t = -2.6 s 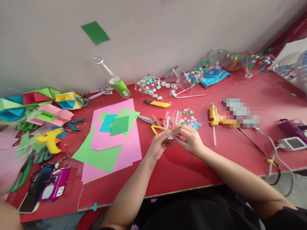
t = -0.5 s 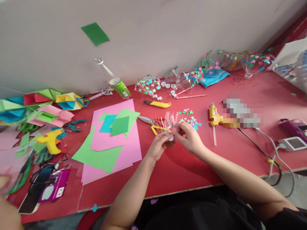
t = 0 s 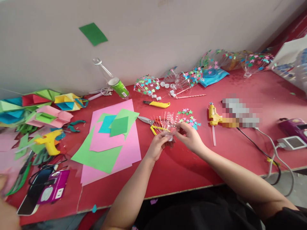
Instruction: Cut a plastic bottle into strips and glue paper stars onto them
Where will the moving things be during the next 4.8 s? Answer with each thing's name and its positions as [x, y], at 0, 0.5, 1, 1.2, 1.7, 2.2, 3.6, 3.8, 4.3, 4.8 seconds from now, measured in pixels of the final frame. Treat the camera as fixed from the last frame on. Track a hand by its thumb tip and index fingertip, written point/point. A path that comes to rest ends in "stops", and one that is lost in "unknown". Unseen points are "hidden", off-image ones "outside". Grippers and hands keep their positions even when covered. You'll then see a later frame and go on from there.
left hand: [172, 135]/[173, 136] [170, 135]/[173, 137] [169, 134]/[171, 138] [170, 134]/[172, 136] [169, 134]/[172, 133] [170, 134]/[172, 134] [165, 133]/[170, 133] [164, 133]/[170, 133] [168, 136]/[172, 137] [168, 135]/[170, 138]
right hand: [175, 131]/[173, 129] [172, 132]/[174, 134] [171, 134]/[171, 138] [173, 132]/[173, 137] [176, 129]/[172, 131] [175, 130]/[172, 131] [179, 128]/[176, 122] [177, 130]/[175, 128] [173, 131]/[172, 131] [173, 133]/[173, 134]

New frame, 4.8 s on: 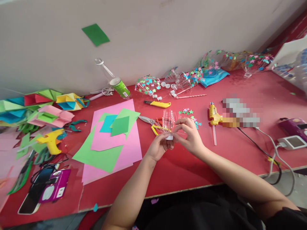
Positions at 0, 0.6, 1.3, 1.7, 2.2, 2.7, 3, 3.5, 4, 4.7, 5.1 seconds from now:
clear plastic bottle top cut into strips: [169, 128] [168, 127] [167, 127] [166, 126] [166, 127] [169, 129] [169, 129] [169, 128] [168, 129] [164, 131] [164, 130]
left hand: [169, 134]/[171, 138] [168, 133]/[171, 135] [166, 132]/[172, 133] [164, 132]/[172, 133] [164, 133]/[172, 134] [167, 135]/[171, 139] [167, 134]/[172, 139] [167, 134]/[169, 138] [167, 134]/[169, 139] [168, 135]/[168, 130] [169, 133]/[166, 126]
right hand: [174, 132]/[175, 133] [173, 134]/[172, 135] [181, 128]/[179, 124] [178, 130]/[176, 120] [179, 132]/[174, 124] [174, 131]/[173, 130] [174, 131]/[174, 131] [174, 136]/[171, 139] [172, 139]/[170, 143] [187, 127]/[186, 119] [182, 125]/[182, 124]

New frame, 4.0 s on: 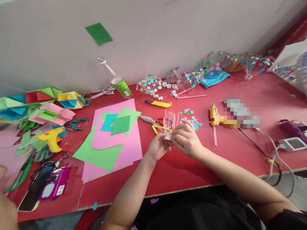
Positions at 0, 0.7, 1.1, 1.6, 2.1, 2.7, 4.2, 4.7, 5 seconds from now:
left hand: [168, 134]/[169, 139] [169, 134]/[169, 130] [170, 133]/[167, 126] [172, 134]/[170, 126] [169, 134]/[166, 124] [170, 135]/[167, 125] [167, 132]/[171, 127] [168, 133]/[173, 133] [169, 132]/[175, 133]
right hand: [173, 138]/[171, 142] [188, 127]/[187, 119] [183, 125]/[183, 124] [191, 117]/[188, 114] [177, 121]/[176, 123] [178, 125]/[179, 125] [176, 127]/[174, 127] stops

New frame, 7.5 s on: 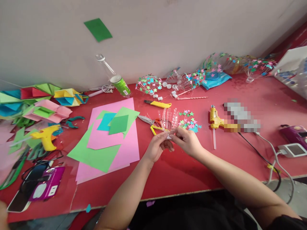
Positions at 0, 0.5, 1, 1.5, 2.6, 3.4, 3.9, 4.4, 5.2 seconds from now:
clear plastic bottle top cut into strips: [169, 127] [163, 129] [160, 129] [158, 127] [161, 130] [161, 130] [165, 132] stops
left hand: [168, 133]/[173, 137] [167, 134]/[167, 129] [165, 133]/[161, 123] [164, 131]/[159, 121] [165, 132]/[162, 125] [168, 135]/[163, 126] [170, 137]/[168, 128] [170, 137]/[166, 127] [171, 138]/[168, 129]
right hand: [172, 135]/[173, 138] [181, 133]/[176, 131] [185, 121]/[183, 130] [184, 125]/[182, 128] [174, 136]/[171, 128] [173, 138]/[173, 141] [176, 134]/[176, 137] [170, 137]/[170, 139] [171, 135]/[173, 139]

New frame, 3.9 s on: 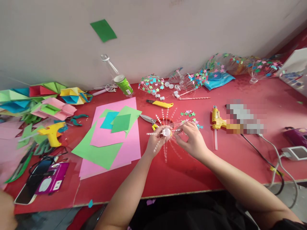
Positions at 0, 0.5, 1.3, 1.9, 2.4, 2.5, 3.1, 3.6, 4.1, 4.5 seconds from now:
right hand: [177, 134]/[178, 137] [171, 137]/[172, 139] [172, 134]/[174, 138] [172, 136]/[171, 139] [173, 134]/[174, 137] [173, 134]/[174, 138] [173, 135]/[174, 139] [173, 134]/[173, 138] [175, 133]/[173, 132] [179, 133]/[176, 133]

